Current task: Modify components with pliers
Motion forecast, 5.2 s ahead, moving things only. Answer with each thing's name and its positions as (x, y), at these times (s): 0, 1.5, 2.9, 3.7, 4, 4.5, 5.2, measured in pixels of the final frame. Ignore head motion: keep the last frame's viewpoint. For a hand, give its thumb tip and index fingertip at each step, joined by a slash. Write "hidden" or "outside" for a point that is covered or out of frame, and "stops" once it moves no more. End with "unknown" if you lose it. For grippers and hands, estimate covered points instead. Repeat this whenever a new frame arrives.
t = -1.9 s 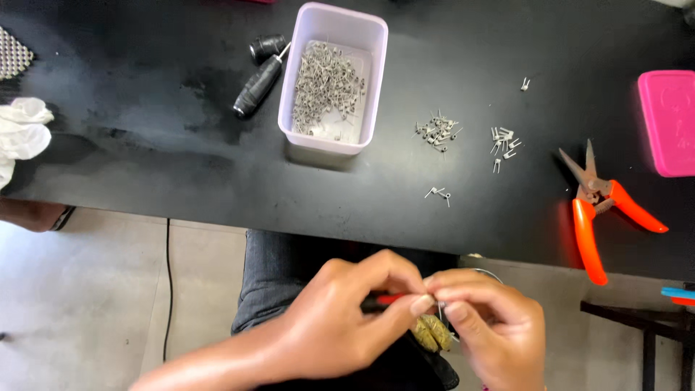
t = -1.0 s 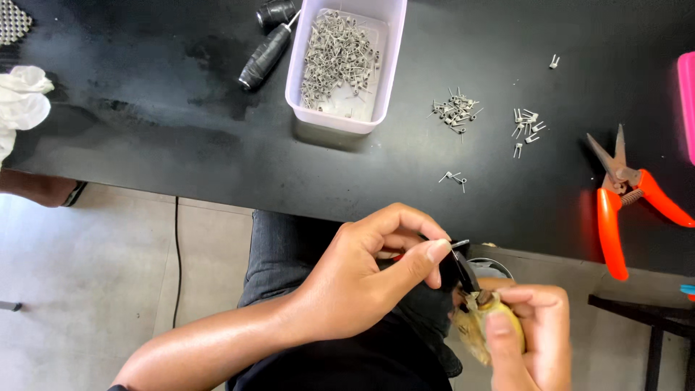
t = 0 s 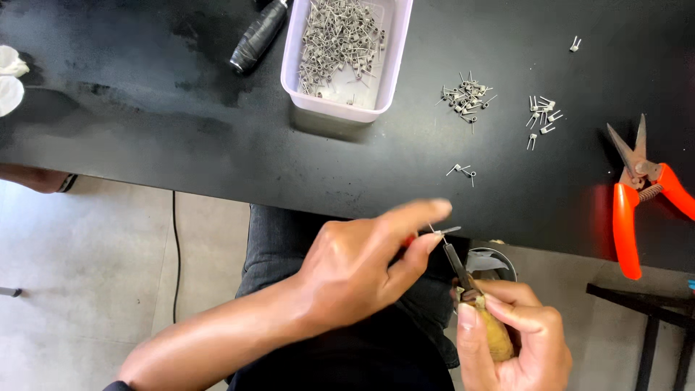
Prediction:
yellow-handled pliers: (476, 304) (466, 307) (481, 320) (489, 325) (486, 319) (485, 314) (483, 311)
red and black screwdriver: (410, 239) (453, 244) (405, 254) (412, 276) (415, 274) (419, 270) (426, 264)
small wire coil: (440, 232) (445, 251) (457, 250) (463, 271) (456, 261) stops
left hand: (429, 240)/(435, 205) (427, 249)/(438, 264) (451, 251)/(454, 232) (443, 285)/(445, 236) (428, 265)/(452, 246) (451, 280)/(450, 260) (439, 271)/(442, 253)
right hand: (464, 308)/(485, 310) (482, 320)/(492, 315) (478, 333)/(507, 335) (489, 335)/(511, 332) (481, 325)/(504, 329) (484, 324)/(507, 320) (482, 319)/(505, 320)

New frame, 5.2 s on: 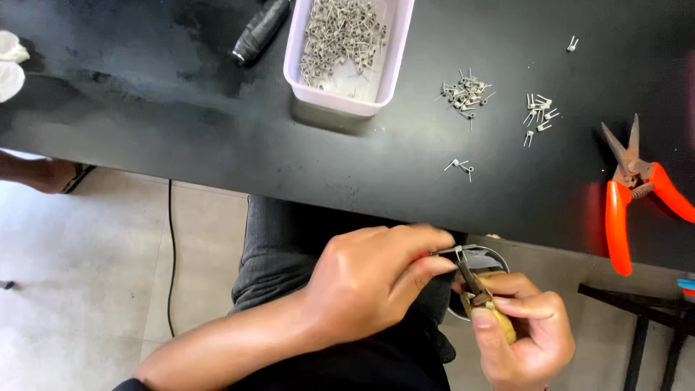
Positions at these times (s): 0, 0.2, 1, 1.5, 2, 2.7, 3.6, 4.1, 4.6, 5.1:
yellow-handled pliers: (483, 302) (481, 304) (482, 302) (492, 319) (489, 318) (503, 342) (485, 338) (498, 324) (496, 342) (492, 329)
red and black screwdriver: (428, 255) (417, 255) (466, 243) (417, 252) (439, 278) (487, 334) (453, 327) (468, 332) (414, 272) (423, 256)
small wire coil: (459, 251) (458, 252) (457, 247) (466, 257) (464, 255) (473, 332) (448, 321) (450, 332) (471, 290) (476, 264)
left hand: (441, 261)/(444, 244) (450, 276)/(456, 235) (435, 252)/(457, 240) (458, 253)/(457, 249) (438, 255)/(454, 252) (466, 320)/(464, 311) (439, 304)/(446, 314) (452, 312)/(454, 318) (467, 285)/(458, 293) (471, 255)/(465, 264)
right hand: (480, 311)/(503, 312) (475, 315)/(500, 314) (475, 308)/(500, 315) (489, 326)/(511, 331) (491, 326)/(509, 329) (513, 355)/(524, 340) (500, 344)/(480, 313) (501, 341)/(511, 326) (502, 359)/(485, 315) (499, 352)/(518, 342)

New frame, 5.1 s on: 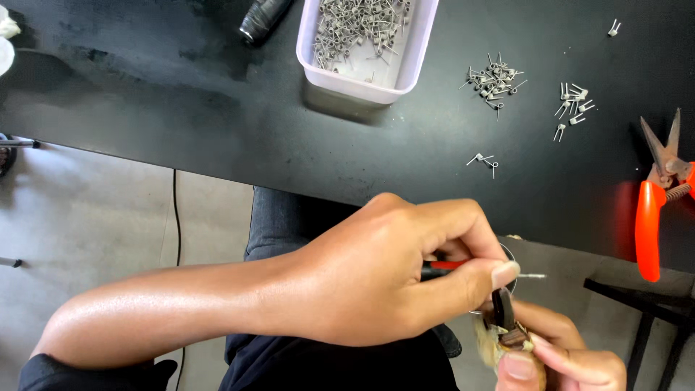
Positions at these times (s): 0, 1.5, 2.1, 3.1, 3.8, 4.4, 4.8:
yellow-handled pliers: (510, 339) (547, 370) hidden outside outside (486, 298) (461, 296)
red and black screwdriver: (447, 267) (413, 318) (435, 314) (457, 320) (453, 323) (410, 301) (428, 288)
small wire coil: (508, 280) hidden (474, 367) hidden hidden (486, 325) (499, 317)
left hand: (505, 270)/(494, 278) (449, 377)/(490, 341) (437, 387)/(439, 344) (492, 369)/(515, 370) (488, 368)/(502, 370) (477, 332)/(484, 313) (491, 322)/(497, 302)
right hand: (517, 364)/(539, 355) outside/(585, 331) (468, 365)/(484, 370) (492, 383)/outside (464, 380)/(510, 362) (453, 302)/(471, 273) (420, 295)/(427, 272)

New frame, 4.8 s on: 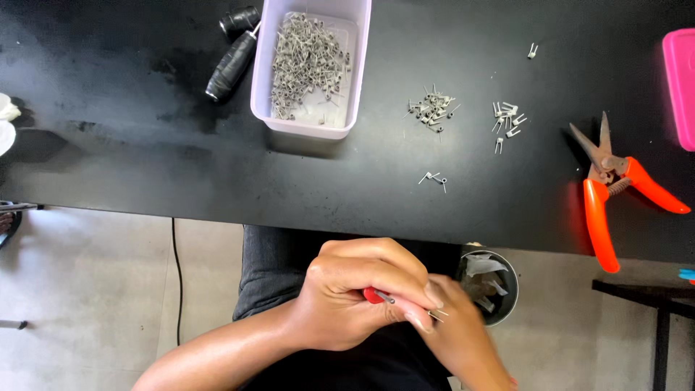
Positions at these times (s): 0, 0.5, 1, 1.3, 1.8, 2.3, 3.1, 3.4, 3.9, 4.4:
yellow-handled pliers: (442, 306) (425, 307) stops
red and black screwdriver: (376, 295) (403, 272) (477, 211) (479, 205) (479, 205) (470, 198) (452, 189) (427, 215) (378, 254) (384, 278)
orange-handled snips: (609, 175) (617, 173) (536, 253) (523, 247) (526, 253) (512, 249) (542, 250) (599, 186) (607, 176) (607, 176)
small wire coil: (437, 314) (469, 279) (545, 199) (547, 188) (548, 190) (537, 182) (514, 183) (477, 193) (433, 206) (433, 206)
left hand: (431, 319)/(435, 301) (459, 277)/(461, 268) (524, 181)/(535, 202) (512, 174)/(537, 195) (522, 178)/(539, 194) (514, 174)/(528, 187) (498, 177)/(510, 183) (409, 215)/(429, 213) (408, 229)/(426, 206) (420, 272)/(430, 264)
right hand: (405, 310)/(410, 287) (575, 198)/(651, 154) (530, 293)/(561, 234) (519, 289)/(534, 236) (535, 300)/(546, 234) (528, 289)/(534, 228) (564, 285)/(577, 220) (574, 200)/(641, 149) (458, 234)/(448, 218) (455, 227)/(442, 222)

